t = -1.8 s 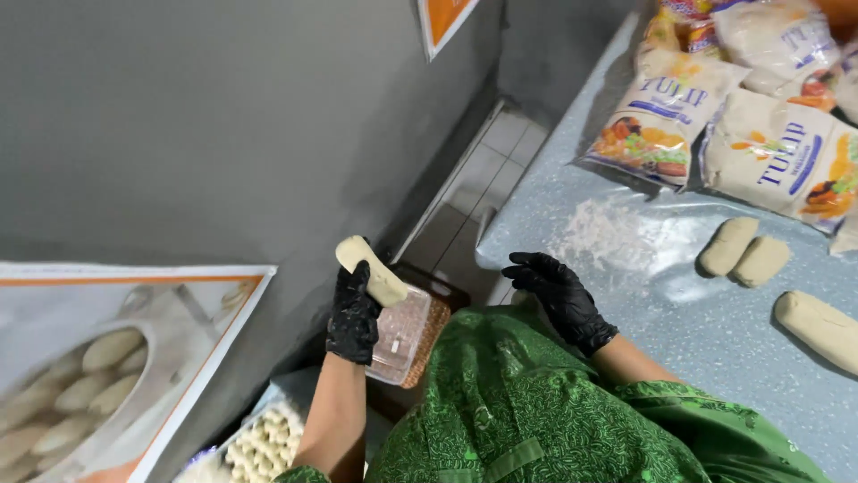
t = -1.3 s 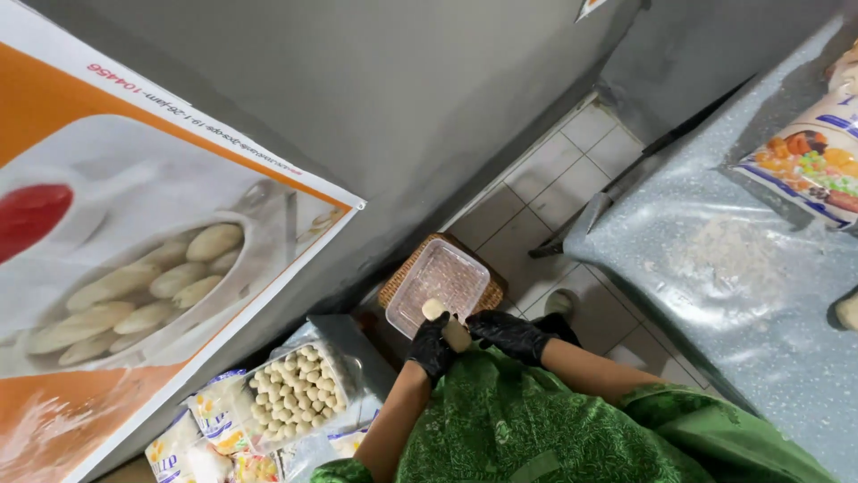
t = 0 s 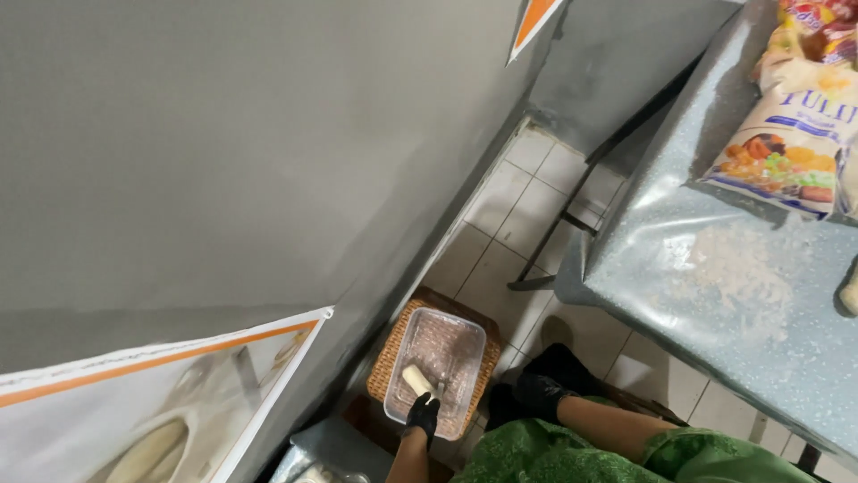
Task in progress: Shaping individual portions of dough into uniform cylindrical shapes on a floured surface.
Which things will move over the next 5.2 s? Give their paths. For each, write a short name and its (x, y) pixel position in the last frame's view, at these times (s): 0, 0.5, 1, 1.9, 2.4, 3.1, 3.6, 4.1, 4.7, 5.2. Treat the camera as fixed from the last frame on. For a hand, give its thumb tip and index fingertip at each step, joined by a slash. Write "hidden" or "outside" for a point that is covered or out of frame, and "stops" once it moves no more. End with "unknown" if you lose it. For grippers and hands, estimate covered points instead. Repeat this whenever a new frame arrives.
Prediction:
slender dough cylinder: (850, 293) (850, 293) (850, 293) (850, 293) outside outside outside (486, 287) (442, 401) (454, 344)
short thick dough piece: outside outside outside outside outside outside outside (642, 291) (493, 366) (470, 324)
left hand: (440, 394)/(432, 387) (491, 332)/(486, 318) (682, 275)/(682, 247) outside outside/(846, 240) outside outside (512, 277)/(471, 274) (435, 382)/(430, 385) (450, 405)/(441, 399)
right hand: (515, 404)/(513, 393) (599, 335)/(588, 300) (843, 316)/(826, 303) outside outside outside outside (609, 280)/(599, 243) (483, 365)/(490, 345) (495, 363)/(497, 362)

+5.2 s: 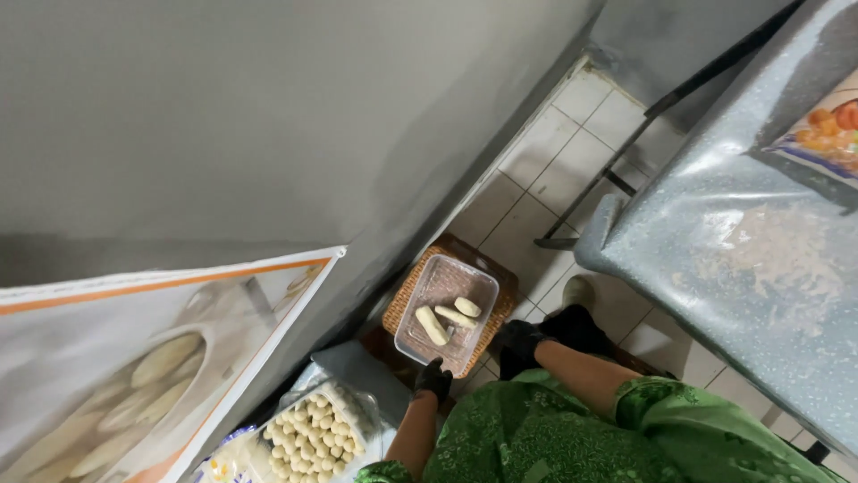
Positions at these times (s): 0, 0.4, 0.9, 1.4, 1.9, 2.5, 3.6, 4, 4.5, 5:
left hand: (451, 361)/(444, 354) (563, 285)/(564, 270) (856, 316)/outside (729, 307)/(737, 309) (733, 318)/(728, 318) (855, 315)/(840, 314) outside outside outside outside
right hand: (501, 328)/(504, 326) (591, 286)/(577, 274) outside outside outside outside outside outside outside outside

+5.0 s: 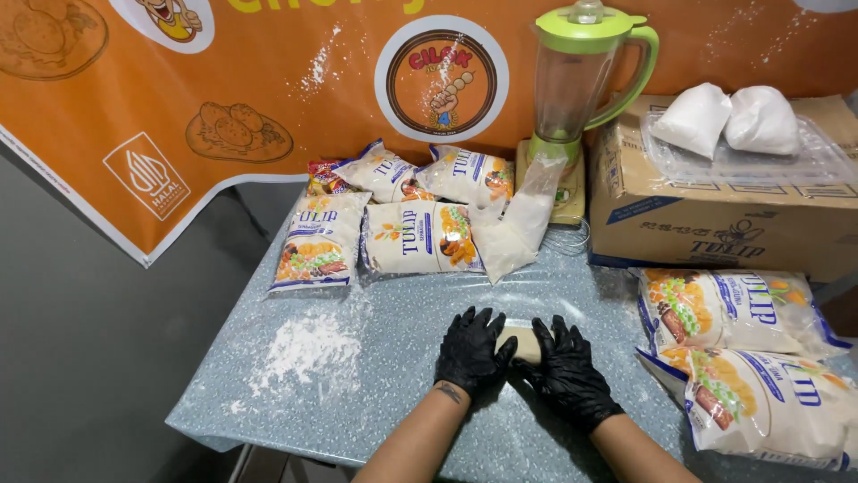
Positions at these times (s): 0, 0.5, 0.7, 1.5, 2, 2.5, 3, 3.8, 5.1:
large dough log: (520, 345) (526, 355) (530, 383) (520, 400) (497, 340) (490, 318) (495, 335) (502, 410) (472, 332)
left hand: (513, 344)/(504, 316) (505, 358)/(505, 332) (521, 375)/(524, 346) (511, 374)/(507, 365) (496, 314)/(488, 309) (488, 290)/(479, 290) (489, 306)/(475, 297) (485, 429)/(482, 391) (476, 290)/(464, 295)
right hand: (518, 368)/(537, 321) (547, 326)/(543, 313) (538, 347)/(526, 338) (518, 369)/(522, 376) (493, 315)/(506, 317) (490, 286)/(505, 299) (496, 311)/(507, 314) (521, 423)/(518, 377) (469, 290)/(487, 303)

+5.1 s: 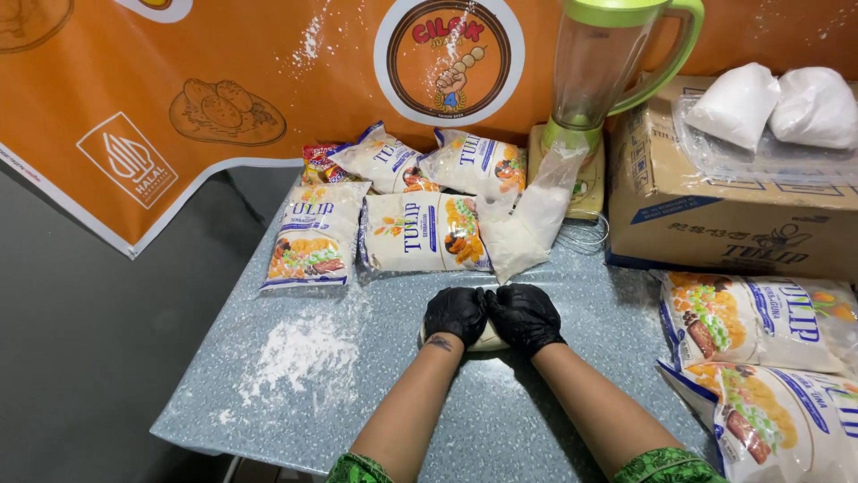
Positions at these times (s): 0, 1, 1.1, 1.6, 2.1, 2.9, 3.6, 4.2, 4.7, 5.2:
large dough log: (483, 337) (499, 362) (503, 365) (518, 411) (527, 406) (515, 393) (496, 400) (510, 387) (520, 420) (491, 365)
left hand: (487, 291)/(474, 295) (498, 356)/(490, 336) (502, 370)/(495, 342) (499, 465)/(493, 399) (499, 448)/(497, 371) (505, 367)/(495, 318) (498, 365)/(492, 322) (504, 352)/(504, 335) (519, 414)/(521, 384) (493, 340)/(480, 313)
right hand: (481, 293)/(499, 306) (505, 369)/(507, 340) (508, 384)/(512, 350) (544, 448)/(553, 385) (587, 384)/(584, 357) (568, 391)/(564, 348) (489, 361)/(491, 336) (511, 351)/(508, 339) (530, 409)/(518, 384) (487, 323)/(492, 315)

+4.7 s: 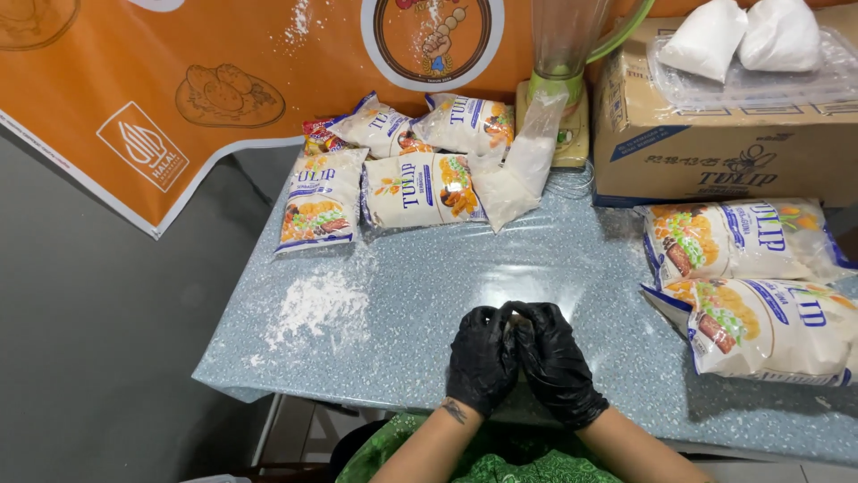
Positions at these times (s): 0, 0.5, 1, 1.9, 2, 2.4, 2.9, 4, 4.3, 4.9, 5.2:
large dough log: (513, 335) (490, 304) (494, 285) (487, 274) (486, 278) (492, 297) (501, 326) (498, 289) (497, 281) (494, 276) (490, 295)
left hand: (511, 328)/(513, 307) (492, 284)/(478, 261) (493, 241)/(484, 250) (482, 222)/(477, 233) (480, 229)/(477, 238) (494, 291)/(490, 264) (488, 305)/(481, 301) (486, 243)/(488, 246) (495, 242)/(480, 241) (490, 231)/(479, 244) (487, 267)/(481, 269)
right hand: (521, 323)/(511, 306) (483, 261)/(488, 257) (475, 220)/(481, 229) (483, 210)/(486, 228) (482, 224)/(486, 238) (494, 286)/(488, 258) (506, 298)/(503, 283) (485, 237)/(494, 245) (486, 223)/(491, 237) (494, 224)/(497, 243) (488, 263)/(488, 252)

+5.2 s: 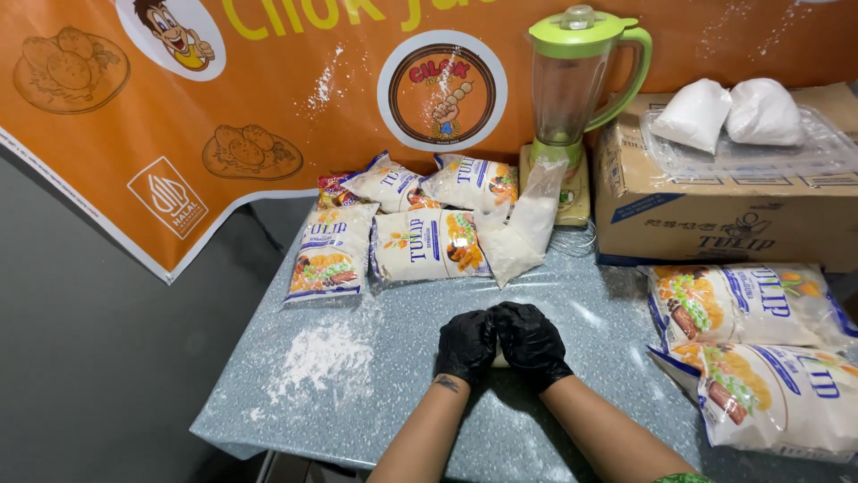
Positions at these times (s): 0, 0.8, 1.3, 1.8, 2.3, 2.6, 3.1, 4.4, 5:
large dough log: (499, 356) (513, 384) hidden hidden hidden hidden (499, 349) (513, 393) (496, 344)
left hand: (496, 326)/(489, 327) (507, 379)/(503, 348) (505, 326)/(499, 315) (497, 310)/(489, 297) (504, 359)/(493, 331) (510, 353)/(499, 338) (495, 311)/(486, 322) (503, 374)/(497, 350) (493, 312)/(486, 317)
right hand: (497, 323)/(497, 311) (519, 374)/(512, 344) (497, 319)/(494, 301) (485, 303)/(485, 294) (495, 363)/(498, 330) (497, 347)/(504, 333) (488, 295)/(492, 310) (519, 386)/(515, 366) (487, 308)/(494, 312)

